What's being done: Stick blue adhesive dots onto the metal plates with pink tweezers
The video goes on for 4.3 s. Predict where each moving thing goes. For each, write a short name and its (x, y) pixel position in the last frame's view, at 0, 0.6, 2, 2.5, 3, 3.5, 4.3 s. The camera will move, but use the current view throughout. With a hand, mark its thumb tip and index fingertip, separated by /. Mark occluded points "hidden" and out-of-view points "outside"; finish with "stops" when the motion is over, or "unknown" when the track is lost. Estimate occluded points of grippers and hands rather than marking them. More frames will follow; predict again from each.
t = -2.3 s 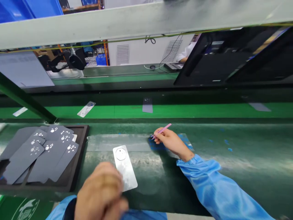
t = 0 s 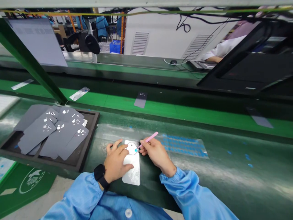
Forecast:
pink tweezers: (148, 139) (146, 138) (145, 138) (146, 138) (136, 155) (135, 142) (180, 114)
left hand: (132, 166)/(129, 156) (133, 166)/(130, 156) (133, 166)/(132, 153) (133, 164)/(136, 152) (133, 165)/(132, 153) (134, 165)/(131, 151) unknown
right hand: (138, 140)/(141, 145) (137, 139)/(139, 143) (137, 140)/(138, 143) (138, 139)/(140, 142) (138, 155)/(132, 153) (136, 149)/(134, 143) (170, 117)/(169, 118)

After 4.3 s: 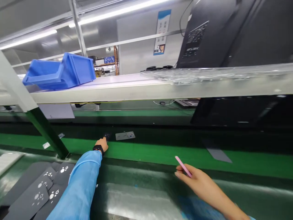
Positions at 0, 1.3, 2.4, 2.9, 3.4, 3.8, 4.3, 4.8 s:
pink tweezers: (184, 167) (189, 195) (171, 217) (165, 214) (165, 214) (164, 214) (164, 215) outside
right hand: (174, 172)/(175, 172) (177, 198)/(183, 203) (160, 214)/outside (154, 215)/outside (155, 216)/outside (156, 217)/outside (155, 217)/outside outside

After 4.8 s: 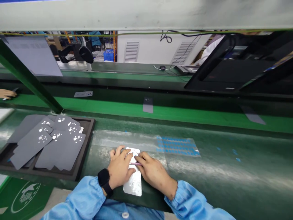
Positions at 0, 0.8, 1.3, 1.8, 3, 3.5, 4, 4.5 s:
pink tweezers: (136, 164) (138, 140) (138, 120) (139, 100) (165, 138) (166, 139) (148, 137) (147, 138)
metal phone back plate: (133, 172) (129, 162) (89, 102) stops
metal phone back plate: (148, 105) (148, 105) (139, 107) (131, 109) (139, 164) stops
blue adhesive dot: hidden hidden hidden hidden hidden (158, 151) (140, 150) (140, 151)
left hand: (134, 170)/(133, 156) (133, 171)/(127, 158) unknown
right hand: (139, 164)/(133, 160) (133, 144)/(131, 141) unknown

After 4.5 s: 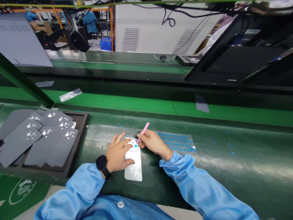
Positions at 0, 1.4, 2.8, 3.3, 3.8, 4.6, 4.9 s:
pink tweezers: (143, 133) (149, 144) (149, 148) (135, 134) (138, 107) (173, 129) (167, 125)
metal phone back plate: (133, 159) (133, 159) (133, 159) (130, 161) (110, 94) stops
metal phone back plate: (63, 147) (63, 147) (63, 147) (63, 147) (68, 144) (124, 148) (130, 165)
left hand: (134, 164)/(134, 149) (133, 163)/(136, 149) (135, 163)/(136, 148) (135, 168)/(130, 150) (71, 139)/(66, 132) (111, 151)/(120, 150) (127, 176)/(133, 175)
right hand: (136, 135)/(138, 138) (140, 143)/(139, 148) (142, 145)/(141, 150) (132, 141)/(133, 138) (133, 112)/(134, 111) (163, 128)/(163, 133) (158, 125)/(160, 127)

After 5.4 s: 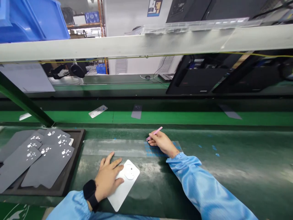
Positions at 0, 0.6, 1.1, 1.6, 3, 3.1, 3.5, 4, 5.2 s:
pink tweezers: (154, 134) (154, 134) (153, 133) (144, 149) (137, 153) (137, 153) (141, 155) (139, 160) (135, 150)
blue adhesive dot: hidden hidden (146, 143) (134, 161) (128, 164) stops
left hand: (121, 179)/(124, 168) (126, 184)/(130, 175) (131, 184)/(130, 175) (131, 176)/(127, 160) (130, 176)/(126, 166) (129, 176)/(127, 168) (130, 175)/(129, 167) (129, 174)/(129, 167) (129, 189)/(124, 168)
right hand: (147, 134)/(149, 136) (147, 135)/(149, 137) (146, 134)/(149, 137) (135, 147)/(139, 152) (130, 153)/(132, 157) (130, 153)/(132, 157) (132, 154)/(134, 159) (131, 160)/(130, 165) (134, 155)/(132, 159)

